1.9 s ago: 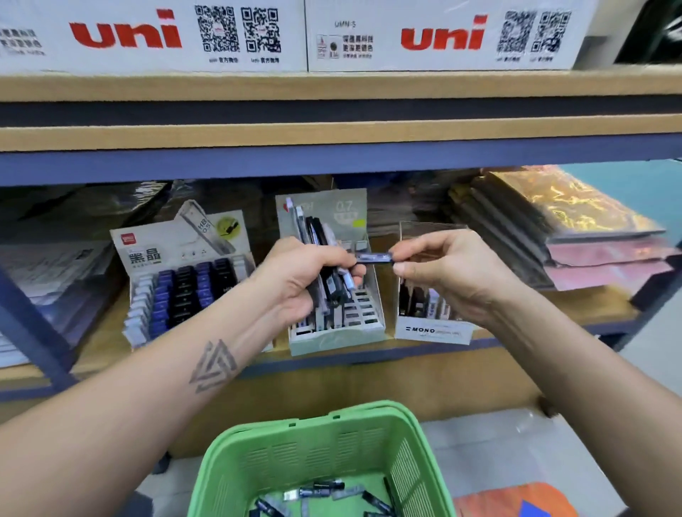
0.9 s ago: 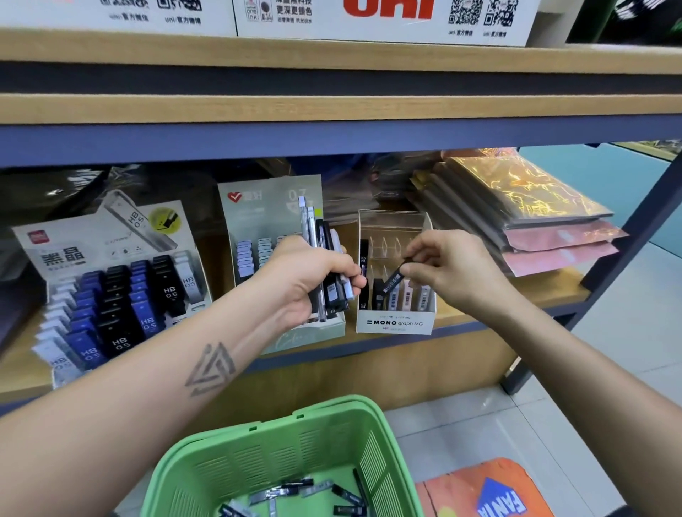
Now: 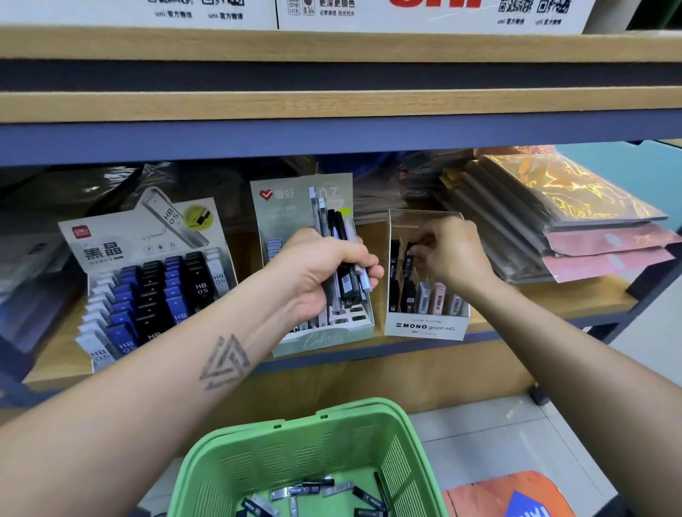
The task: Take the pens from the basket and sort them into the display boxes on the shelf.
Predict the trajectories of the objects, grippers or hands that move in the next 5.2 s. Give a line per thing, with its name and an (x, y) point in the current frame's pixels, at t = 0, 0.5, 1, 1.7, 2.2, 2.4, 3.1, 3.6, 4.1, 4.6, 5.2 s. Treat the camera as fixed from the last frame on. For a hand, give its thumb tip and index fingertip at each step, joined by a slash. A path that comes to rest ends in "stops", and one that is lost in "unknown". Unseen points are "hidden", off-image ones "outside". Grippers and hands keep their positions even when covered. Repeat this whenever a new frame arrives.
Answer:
bunch of pens and lead cases: (340, 264) (333, 262) (329, 264) (336, 257) (335, 255) (340, 256) (350, 266) (360, 280) (360, 284) (362, 286) (360, 290)
light blue lead case: hidden (362, 271) (354, 254) (386, 233) (401, 238) (382, 253) (430, 276) (423, 296) (433, 293) (424, 300) (423, 299)
left hand: (374, 270)/(366, 250) (367, 265)/(366, 253) (356, 259)/(366, 249) (364, 261)/(360, 247) (368, 258)/(364, 251) (371, 258)/(365, 255) (381, 271)/(377, 264) (391, 293)/(387, 285) (390, 295)/(387, 288) (392, 299)/(388, 292) (394, 300)/(391, 297)
right hand: (416, 246)/(411, 243) (376, 253)/(372, 240) (360, 281)/(354, 228) (389, 233)/(386, 205) (394, 240)/(386, 225) (386, 257)/(384, 250) (445, 266)/(443, 255) (432, 274)/(443, 280) (445, 278)/(438, 267) (434, 293)/(423, 288) (438, 292)/(424, 286)

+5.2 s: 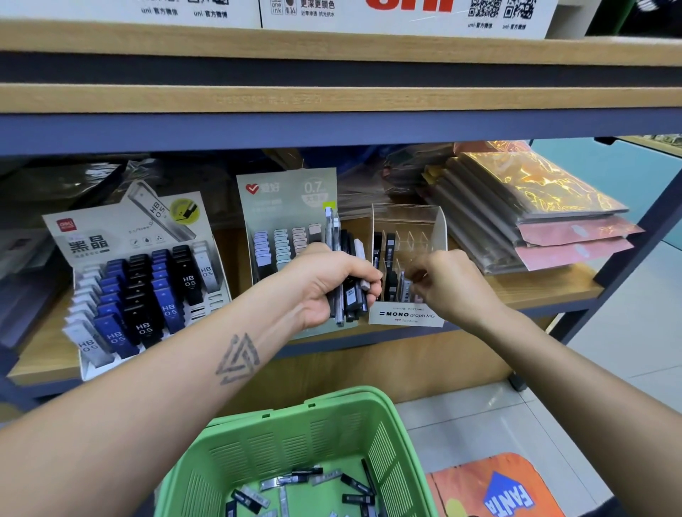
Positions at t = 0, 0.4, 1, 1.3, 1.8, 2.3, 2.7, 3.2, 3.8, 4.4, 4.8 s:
bunch of pens and lead cases: (344, 277) (344, 277) (338, 272) (335, 267) (341, 271) (343, 271) (340, 267) (349, 268) (357, 276) (362, 277) (347, 273)
pale grey lead case: (360, 256) (366, 265) (384, 257) (385, 269) (389, 261) (389, 261) (415, 245) (435, 254) (441, 284) stops
left hand: (376, 287)/(374, 284) (384, 277)/(379, 278) (370, 269)/(373, 270) (368, 263)/(367, 264) (370, 278)/(367, 277) (375, 287)/(369, 270) (374, 269)/(370, 259) (382, 271)/(377, 258) (390, 285)/(385, 270) (391, 287)/(389, 275) (371, 279)/(385, 269)
right hand: (419, 281)/(406, 275) (396, 260)/(389, 257) (394, 258)/(392, 248) (385, 276)/(382, 264) (397, 260)/(386, 237) (405, 268)/(401, 248) (428, 231)/(429, 224) (444, 239)/(447, 232) (446, 274)/(446, 268) (453, 277)/(444, 273) (376, 288)/(367, 252)

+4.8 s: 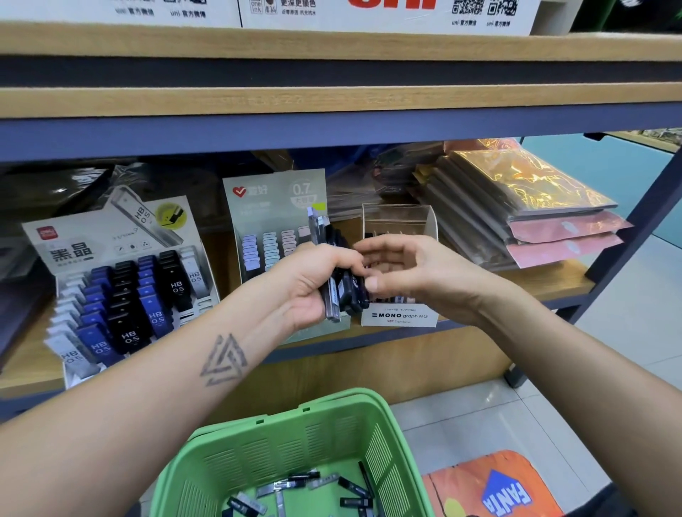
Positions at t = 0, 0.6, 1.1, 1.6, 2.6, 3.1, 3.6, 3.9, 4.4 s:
bunch of pens and lead cases: (336, 275) (329, 270) (322, 253) (314, 242) (317, 262) (227, 236) (133, 252) (69, 274) (59, 282)
small black lead case: (361, 288) (360, 265) (403, 226) (377, 245) hidden hidden hidden hidden hidden
black HB 0.5 lead case: hidden hidden hidden hidden (353, 262) (298, 236) (217, 274) (180, 286) (173, 291)
left hand: (361, 281)/(374, 271) (358, 276)/(362, 265) (349, 251)/(350, 246) (343, 238)/(346, 236) (362, 260)/(365, 263) (274, 233)/(280, 237) (181, 244)/(179, 246) (121, 265)/(120, 266) (101, 275)/(101, 271)
right hand: (366, 290)/(356, 253) (367, 293)/(350, 247) (406, 221)/(408, 201) (383, 235)/(382, 224) (360, 232)/(357, 234) (323, 245)/(319, 235) (209, 253)/(203, 238) (175, 271)/(173, 259) (170, 274)/(161, 265)

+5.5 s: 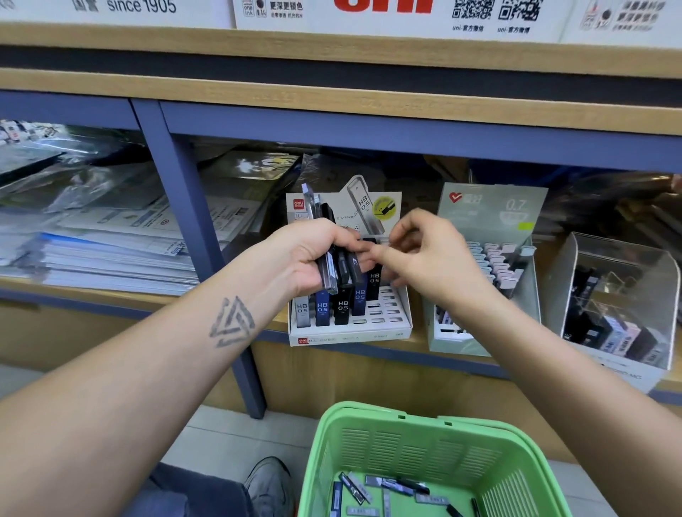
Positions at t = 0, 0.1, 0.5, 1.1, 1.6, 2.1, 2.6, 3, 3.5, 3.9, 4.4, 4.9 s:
bunch of pens and lead cases: (331, 252) (333, 245) (334, 240) (406, 235) (486, 241) (550, 262) (546, 264) (534, 263) (498, 240) (518, 249) (529, 258) (539, 265)
small black lead case: (355, 268) (356, 259) (403, 237) (472, 243) (550, 238) (635, 279) (595, 291) hidden hidden hidden hidden hidden
small black lead case: hidden hidden hidden hidden hidden hidden hidden hidden (565, 254) (578, 265) (600, 260) (617, 285)
left hand: (361, 252)/(365, 240) (362, 246)/(366, 233) (368, 233)/(374, 231) (441, 249)/(443, 237) (526, 249)/(529, 242) (588, 271)/(595, 263) (582, 275)/(592, 267) (564, 266)/(581, 248) (528, 244)/(533, 232) (568, 251)/(563, 252) (572, 271)/(571, 266) (584, 273)/(579, 271)
right hand: (374, 251)/(392, 245) (362, 262)/(380, 256) (413, 263)/(416, 247) (485, 260)/(492, 238) (587, 237)/(580, 220) (654, 271)/(653, 255) (610, 284)/(610, 275) (596, 264)/(590, 265) (573, 283)/(561, 263) (582, 287)/(584, 263) (637, 254)/(632, 240) (624, 275)/(626, 262)

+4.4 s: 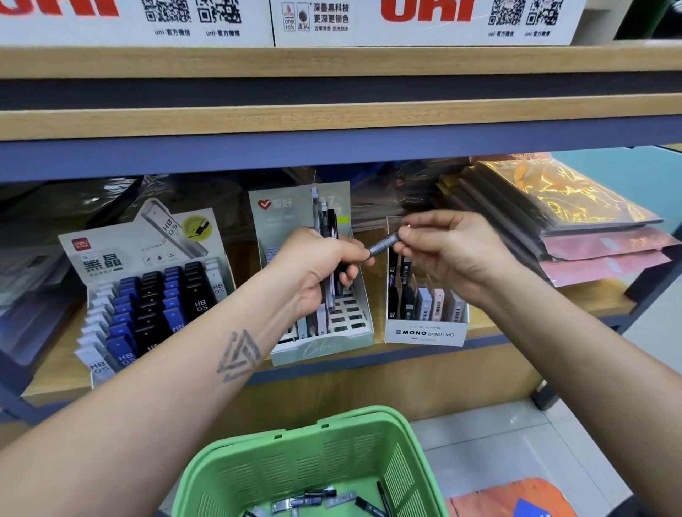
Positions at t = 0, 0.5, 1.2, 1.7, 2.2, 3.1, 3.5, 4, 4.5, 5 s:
bunch of pens and lead cases: (327, 254) (336, 259) (342, 271) (328, 271) (298, 263) (206, 258) (154, 259) (94, 286) (78, 299) (71, 301)
small black lead case: (385, 243) (417, 259) hidden hidden hidden hidden hidden hidden hidden hidden
black HB 0.5 lead case: hidden hidden (357, 251) (371, 255) (338, 256) (317, 265) (221, 295) (186, 315) stops
small black lead case: hidden hidden hidden hidden hidden hidden (180, 244) (127, 273) (121, 280) (143, 291)
left hand: (365, 259)/(363, 254) (373, 258)/(368, 257) (380, 275)/(386, 270) (371, 259)/(383, 273) (346, 244)/(343, 257) (237, 218)/(244, 232) (190, 245)/(198, 251) (134, 281)/(140, 287) (123, 293)/(122, 291) (129, 299)/(133, 301)
right hand: (409, 231)/(408, 219) (419, 249)/(419, 237) (379, 241)/(370, 243) (391, 236)/(386, 228) (355, 263)/(356, 252) (322, 241)/(330, 229) (231, 274)/(229, 262) (198, 300)/(189, 297) (207, 283)/(190, 267) (160, 275)/(160, 265)

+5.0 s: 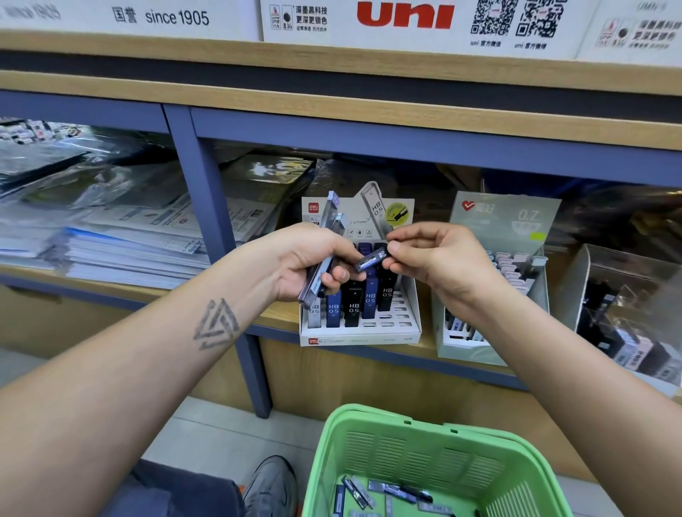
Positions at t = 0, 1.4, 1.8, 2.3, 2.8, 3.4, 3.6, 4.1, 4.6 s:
bunch of pens and lead cases: (322, 253) (542, 281) (557, 283) (543, 281) (524, 288) (454, 255) (447, 249) (420, 245) (517, 282)
small black lead case: (372, 259) (642, 296) (619, 294) (603, 311) hidden hidden hidden hidden hidden
small black lead case: hidden hidden (576, 287) (567, 284) (556, 296) (514, 265) (502, 269) (518, 244) (612, 284)
left hand: (360, 262)/(364, 265) (580, 279)/(591, 284) (589, 280)/(595, 286) (576, 280)/(586, 282) (560, 288)/(572, 294) (486, 266)/(480, 247) (483, 267)/(474, 244) (451, 235)/(448, 240) (549, 256)/(555, 269)
right hand: (390, 249)/(388, 240) (665, 287)/(671, 277) (634, 283)/(634, 273) (620, 292)/(602, 290) (575, 277)/(568, 266) (532, 289)/(536, 271) (514, 286)/(518, 268) (521, 237)/(525, 222) (617, 271)/(625, 261)

